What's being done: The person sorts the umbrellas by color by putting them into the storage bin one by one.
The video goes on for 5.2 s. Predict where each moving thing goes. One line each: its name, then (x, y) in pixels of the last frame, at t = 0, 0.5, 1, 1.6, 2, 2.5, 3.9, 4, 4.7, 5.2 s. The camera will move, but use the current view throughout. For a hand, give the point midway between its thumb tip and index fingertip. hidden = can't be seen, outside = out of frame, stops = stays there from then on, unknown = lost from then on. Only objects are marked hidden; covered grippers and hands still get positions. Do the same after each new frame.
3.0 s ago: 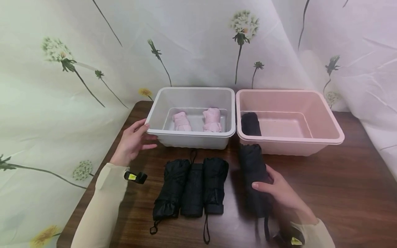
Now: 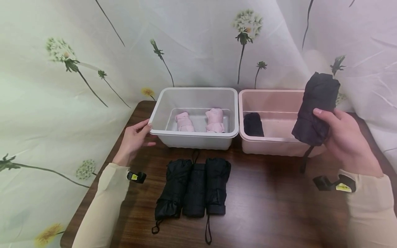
black folded umbrella: (316, 109) (311, 106) (307, 107) (301, 107) (298, 108) (296, 109) (270, 125) stops

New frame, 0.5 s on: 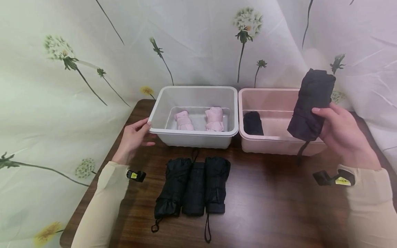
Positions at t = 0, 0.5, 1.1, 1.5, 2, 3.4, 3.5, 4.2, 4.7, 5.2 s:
black folded umbrella: (311, 105) (307, 105) (301, 106) (297, 107) (296, 108) (270, 124) stops

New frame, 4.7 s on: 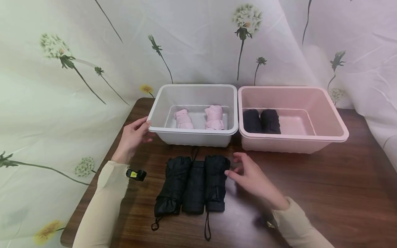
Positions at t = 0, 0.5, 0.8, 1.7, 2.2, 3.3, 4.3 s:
black folded umbrella with loose fabric: (216, 183) (215, 183) (214, 182) (226, 180) (227, 181) (230, 171) (279, 133)
right hand: (222, 162) (211, 166) (208, 164) (217, 174) (218, 175) (219, 165) (271, 130)

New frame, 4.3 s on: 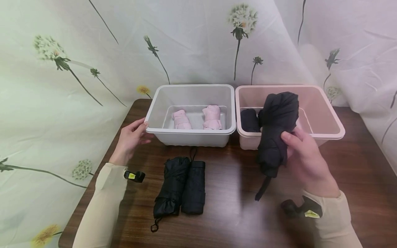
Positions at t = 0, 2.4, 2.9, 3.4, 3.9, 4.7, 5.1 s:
black folded umbrella with loose fabric: (277, 132) (329, 96) (318, 101) (309, 106) (306, 109) (288, 119) (288, 119)
right hand: (269, 130) (313, 96) (304, 99) (298, 105) (297, 106) (298, 103) (284, 103)

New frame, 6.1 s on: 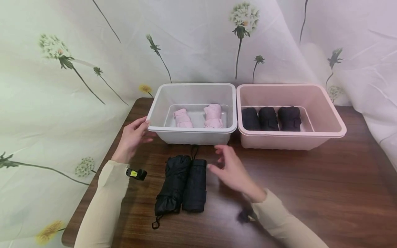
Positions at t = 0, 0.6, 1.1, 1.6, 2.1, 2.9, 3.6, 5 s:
slim black folded umbrella: (195, 185) (194, 185) (195, 184) (202, 184) (207, 183) (210, 182) (214, 181) (221, 171)
right hand: (204, 156) (185, 169) (185, 172) (193, 175) (198, 181) (200, 179) (203, 180) (206, 170)

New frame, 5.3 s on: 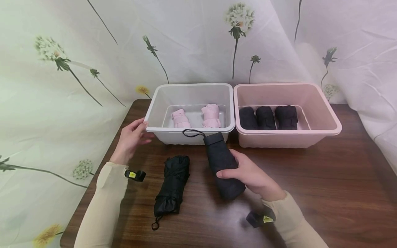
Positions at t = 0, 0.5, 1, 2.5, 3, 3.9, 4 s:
slim black folded umbrella: (224, 166) (232, 159) (241, 152) (271, 110) (269, 105) (260, 106) (259, 106)
right hand: (210, 166) (218, 159) (229, 151) (261, 109) (260, 105) (254, 104) (253, 104)

